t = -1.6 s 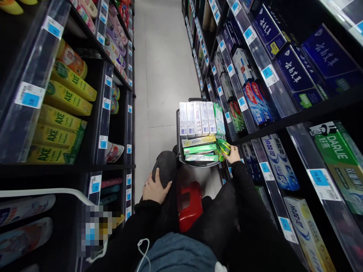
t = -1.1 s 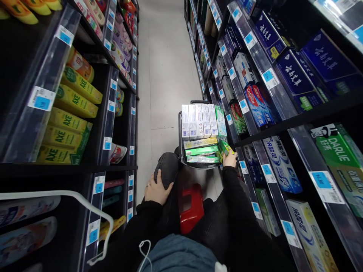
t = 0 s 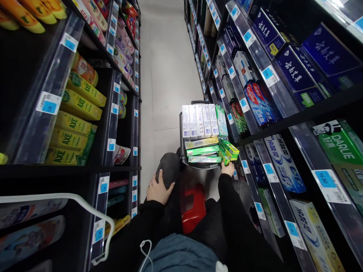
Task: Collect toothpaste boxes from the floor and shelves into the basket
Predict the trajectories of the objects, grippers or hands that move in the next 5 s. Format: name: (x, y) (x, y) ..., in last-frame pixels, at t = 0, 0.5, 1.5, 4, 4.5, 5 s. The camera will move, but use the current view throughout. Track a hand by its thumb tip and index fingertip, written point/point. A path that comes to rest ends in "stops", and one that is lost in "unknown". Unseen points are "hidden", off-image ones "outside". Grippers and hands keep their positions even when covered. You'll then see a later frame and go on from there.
left hand: (171, 181)/(159, 170) (172, 181)/(160, 170) (171, 181)/(160, 170) (172, 179)/(160, 168) (170, 165)/(159, 152) (171, 162)/(160, 151)
right hand: (224, 161)/(228, 161) (231, 157)/(237, 159) (221, 152)/(229, 148) unknown

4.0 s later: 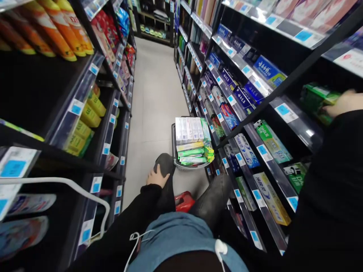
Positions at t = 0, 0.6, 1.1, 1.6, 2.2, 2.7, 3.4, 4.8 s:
green Darlie toothpaste box: (320, 103) (258, 177) (242, 191) (226, 154) (207, 148) (207, 147) (211, 144) (209, 140)
left hand: (168, 172)/(157, 164) (167, 159)/(158, 150) stops
right hand: (309, 101)/(341, 101) (261, 188)/(242, 180) (246, 210)/(232, 187) (227, 165)/(224, 161) (208, 149)/(212, 148) (207, 148)/(212, 148) (209, 147)/(217, 145) unknown

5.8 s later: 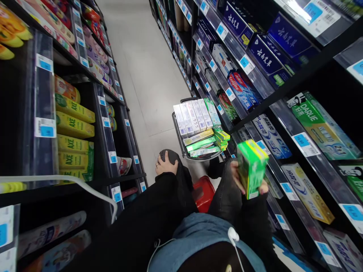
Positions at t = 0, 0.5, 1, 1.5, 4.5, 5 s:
green Darlie toothpaste box: (251, 168) (223, 134) (222, 133) (220, 113) (215, 115) (215, 115)
green Darlie toothpaste box: hidden hidden hidden hidden (275, 169) (285, 175)
right hand: (258, 178)/(235, 159) (224, 135)/(230, 133) (224, 134)/(229, 133) (218, 117)/(224, 116) (300, 195)/(261, 162) (276, 183)/(263, 164)

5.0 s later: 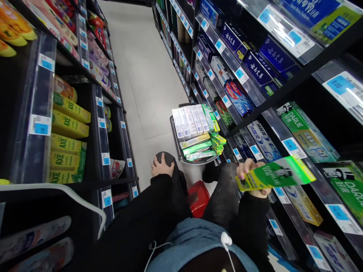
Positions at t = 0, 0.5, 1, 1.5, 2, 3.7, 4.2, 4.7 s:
green Darlie toothpaste box: (275, 175) (229, 156) (215, 120) (206, 116) (202, 116) stops
green Darlie toothpaste box: hidden hidden hidden hidden hidden outside outside (344, 143)
right hand: (267, 182)/(255, 166) (226, 162)/(231, 152) (215, 129)/(219, 120) (206, 126)/(209, 118) (201, 126)/(205, 117) outside outside (325, 129)/(289, 129)

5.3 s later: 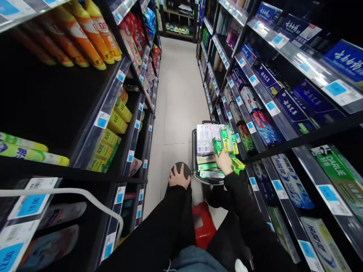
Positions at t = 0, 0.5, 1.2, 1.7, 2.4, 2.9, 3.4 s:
green Darlie toothpaste box: (237, 163) (237, 163) (232, 160) (240, 168) (264, 161) (211, 141) (213, 138)
green Darlie toothpaste box: (218, 147) (217, 137) (220, 139) stops
right hand: (216, 155)/(223, 148) (215, 142)/(216, 137) (235, 154)/(242, 153) (244, 173)/(248, 172) (256, 167)/(243, 163) (211, 150)/(211, 142) (213, 145)/(213, 139)

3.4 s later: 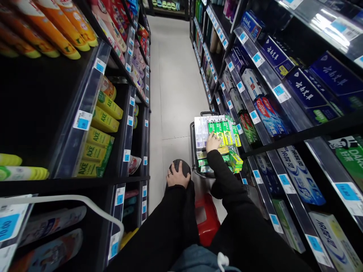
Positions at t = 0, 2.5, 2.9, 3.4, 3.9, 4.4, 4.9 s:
green Darlie toothpaste box: (235, 159) (244, 175) (205, 142) (205, 132) stops
green Darlie toothpaste box: hidden hidden (235, 163) (235, 163) (235, 163) (234, 160) (242, 169)
right hand: (212, 139)/(212, 132) (247, 181)/(233, 178) (205, 154)/(210, 150) (204, 144)/(204, 132) unknown

